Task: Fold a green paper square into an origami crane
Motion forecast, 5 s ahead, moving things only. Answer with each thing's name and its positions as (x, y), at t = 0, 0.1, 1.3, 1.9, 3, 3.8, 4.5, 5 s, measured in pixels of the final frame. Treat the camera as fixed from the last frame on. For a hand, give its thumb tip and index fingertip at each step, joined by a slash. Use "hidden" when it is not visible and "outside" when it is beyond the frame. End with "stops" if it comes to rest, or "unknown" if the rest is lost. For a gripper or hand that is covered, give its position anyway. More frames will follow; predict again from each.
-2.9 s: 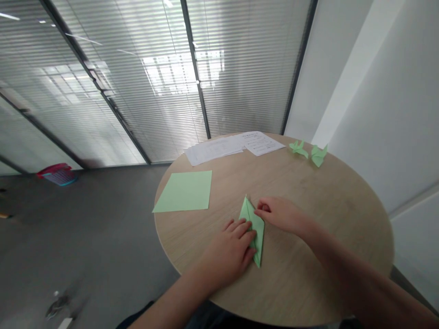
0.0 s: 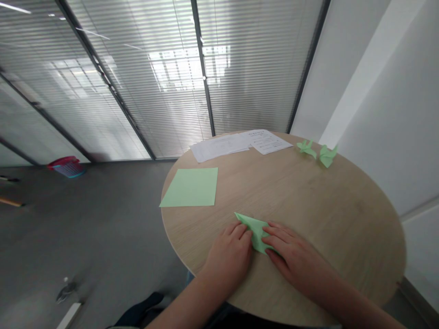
partly folded green origami paper: (259, 236) (259, 236) (260, 243) (262, 242) (261, 243) (265, 245) stops
left hand: (250, 241)/(254, 238) (249, 240)/(253, 240) (248, 237)/(254, 237) (258, 253)/(265, 241) (256, 261)/(270, 251) (268, 275)/(272, 265) (270, 274)/(272, 266) (272, 269)/(276, 260)
right hand: (271, 248)/(260, 245) (271, 247)/(261, 245) (276, 238)/(261, 233) (274, 238)/(261, 235) (272, 237)/(260, 235) (273, 221)/(264, 219) (269, 223)/(268, 222) (269, 217)/(266, 216)

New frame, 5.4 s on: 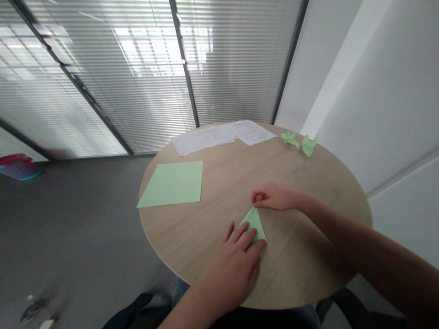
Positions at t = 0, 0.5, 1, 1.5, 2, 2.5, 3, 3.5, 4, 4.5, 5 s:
partly folded green origami paper: (253, 234) (253, 232) (254, 235) (255, 235) (257, 235) (258, 237) (263, 250) stops
left hand: (259, 260)/(269, 246) (258, 259)/(269, 246) (261, 261)/(269, 246) (262, 262)/(269, 246) (262, 263)/(269, 247) (262, 262)/(269, 248) (259, 259)/(265, 250) (253, 254)/(261, 241) (269, 247)/(261, 242) (257, 249)/(263, 233) (254, 249)/(258, 240)
right hand: (256, 206)/(255, 206) (253, 202)/(256, 205) (250, 208)/(256, 208) (252, 208)/(259, 210) (257, 203)/(254, 203) (251, 209)/(259, 211) (256, 213)/(260, 214) (256, 213)/(260, 215) (256, 207)/(255, 207) (276, 237)/(266, 227) (270, 243)/(259, 229)

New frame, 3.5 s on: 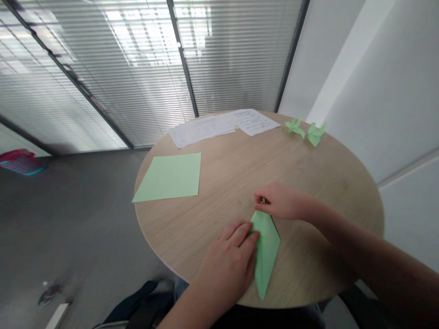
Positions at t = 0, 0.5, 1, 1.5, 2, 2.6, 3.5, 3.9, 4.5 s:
partly folded green origami paper: (265, 247) (266, 244) (265, 244) (263, 245) (263, 245) (264, 244) (261, 241) (256, 235) (240, 209)
left hand: (253, 250)/(262, 237) (270, 244)/(262, 237) (258, 245)/(264, 228) (254, 245)/(258, 235) (256, 247)/(263, 237) (254, 248)/(267, 240) (250, 240)/(249, 216) (243, 213)/(248, 204) (242, 182)/(239, 179)
right hand: (257, 207)/(261, 209) (256, 201)/(256, 201) (277, 233)/(268, 221) (271, 239)/(260, 223) (273, 235)/(260, 225) (266, 217)/(251, 214) (264, 213)/(262, 205) (260, 208)/(261, 210) (249, 190)/(250, 189)

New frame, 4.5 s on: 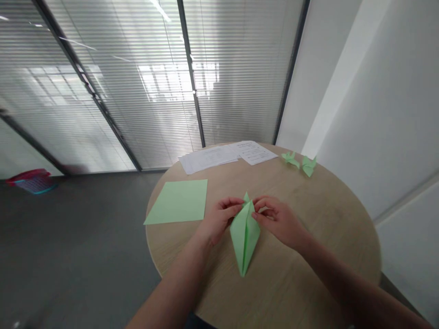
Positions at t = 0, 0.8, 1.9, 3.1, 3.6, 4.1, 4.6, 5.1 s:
partly folded green origami paper: (245, 233) (247, 239) (252, 248) (256, 250) stops
left hand: (247, 207)/(243, 205) (249, 205)/(244, 205) (253, 208)/(252, 209) (254, 211)/(253, 210) (251, 208)/(251, 209) (247, 211)/(248, 215) (248, 211)/(249, 214) (249, 209)/(251, 212)

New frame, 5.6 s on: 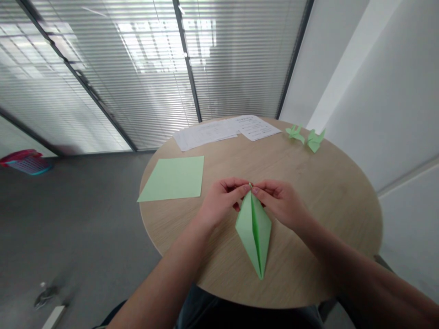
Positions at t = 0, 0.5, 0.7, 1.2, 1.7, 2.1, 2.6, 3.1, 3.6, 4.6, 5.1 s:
partly folded green origami paper: (254, 228) (257, 229) (258, 228) (263, 229) (260, 232) (260, 229) (264, 231) (248, 219) (252, 205) (250, 221) (251, 221)
left hand: (252, 188)/(253, 189) (252, 188)/(251, 191) (251, 188)/(252, 191) (253, 191)/(251, 194) (253, 191)/(250, 196) (251, 189)/(251, 193) (250, 188)/(252, 194) (235, 173)/(234, 184) (242, 179)/(241, 195) (246, 229)/(253, 214) (254, 244)/(257, 224)
right hand: (250, 190)/(246, 196) (250, 189)/(248, 194) (249, 189)/(250, 193) (250, 191)/(252, 195) (249, 191)/(251, 195) (250, 190)/(251, 194) (251, 192)/(250, 195) (246, 197)/(243, 204) (251, 185)/(249, 192) (253, 200)/(259, 208) (260, 206)/(251, 203)

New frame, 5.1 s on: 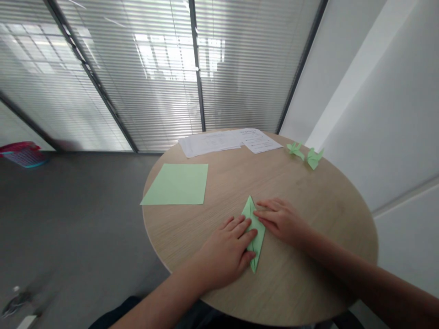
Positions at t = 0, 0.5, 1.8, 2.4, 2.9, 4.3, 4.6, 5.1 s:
partly folded green origami paper: (252, 232) (252, 233) (251, 230) (249, 231) (251, 231) (243, 227) (247, 228) (248, 230)
left hand: (255, 256)/(258, 235) (255, 258)/(259, 236) (255, 271)/(257, 239) (253, 287)/(250, 286) (246, 213)/(243, 212) (243, 194)/(241, 195) (247, 194)/(240, 196) (243, 196)/(241, 192)
right hand: (261, 218)/(253, 214) (256, 209)/(249, 202) (254, 211)/(247, 197) (253, 211)/(247, 197) (257, 207)/(258, 207) (244, 199)/(247, 203) (245, 199)/(249, 199) (245, 197)/(245, 199)

